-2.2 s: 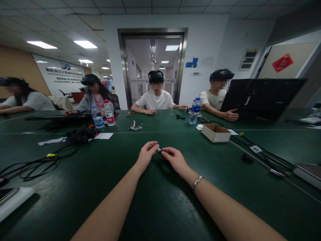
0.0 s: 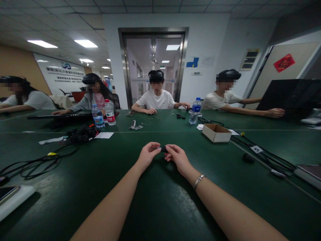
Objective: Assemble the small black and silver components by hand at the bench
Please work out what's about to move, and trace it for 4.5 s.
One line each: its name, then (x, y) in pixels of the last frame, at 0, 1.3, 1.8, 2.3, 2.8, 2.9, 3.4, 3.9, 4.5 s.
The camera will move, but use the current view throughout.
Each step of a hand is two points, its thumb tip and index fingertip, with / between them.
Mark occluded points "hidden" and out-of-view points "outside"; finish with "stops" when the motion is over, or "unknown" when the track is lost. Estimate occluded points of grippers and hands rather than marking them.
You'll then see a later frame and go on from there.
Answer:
small black plastic housing: (164, 149) (164, 149) (163, 149) (164, 149) (164, 149) (163, 149) (161, 153) (153, 151) (158, 154)
small silver metal connector: (160, 149) (161, 148) (160, 148) (161, 148) (159, 145) (159, 145) (161, 145) (154, 147) (162, 153)
left hand: (161, 150)/(160, 146) (161, 147)/(160, 147) (160, 148)/(159, 147) (160, 147)/(160, 147) (162, 149)/(161, 146) (162, 148)/(161, 146) (163, 147)/(162, 146) (152, 143)/(154, 146) (166, 153)/(163, 152)
right hand: (166, 147)/(165, 147) (165, 147)/(165, 147) (165, 147)/(165, 147) (165, 147)/(165, 147) (165, 147)/(165, 147) (164, 148)/(164, 147) (160, 154)/(164, 150) (160, 156)/(161, 150) (163, 149)/(164, 151)

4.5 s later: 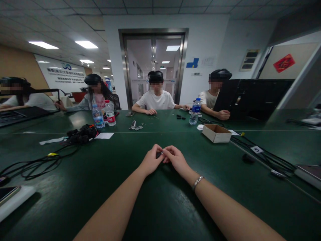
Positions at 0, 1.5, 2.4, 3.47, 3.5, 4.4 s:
left hand: (166, 154)/(163, 153) (160, 146)/(158, 152) (161, 147)/(158, 152) (162, 148)/(159, 152) (162, 148)/(159, 152) (164, 151)/(162, 150)

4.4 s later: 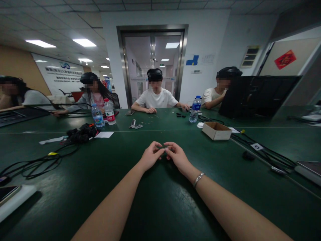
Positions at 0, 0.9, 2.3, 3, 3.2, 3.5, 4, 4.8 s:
small black plastic housing: (248, 155) (248, 155) (234, 152) (163, 148) (176, 152) (175, 153) (167, 150) (167, 148)
small silver metal connector: (278, 170) (278, 170) (278, 170) (278, 170) (278, 170) (169, 156) (161, 147) (158, 146)
left hand: (164, 150)/(163, 148) (120, 147)/(119, 148) unknown
right hand: (164, 150)/(164, 146) (167, 146)/(165, 146) (230, 151)/(232, 153) (163, 150)/(160, 147) (176, 142)/(171, 140) (176, 141)/(171, 140) (163, 155)/(160, 149) (165, 152)/(163, 148)

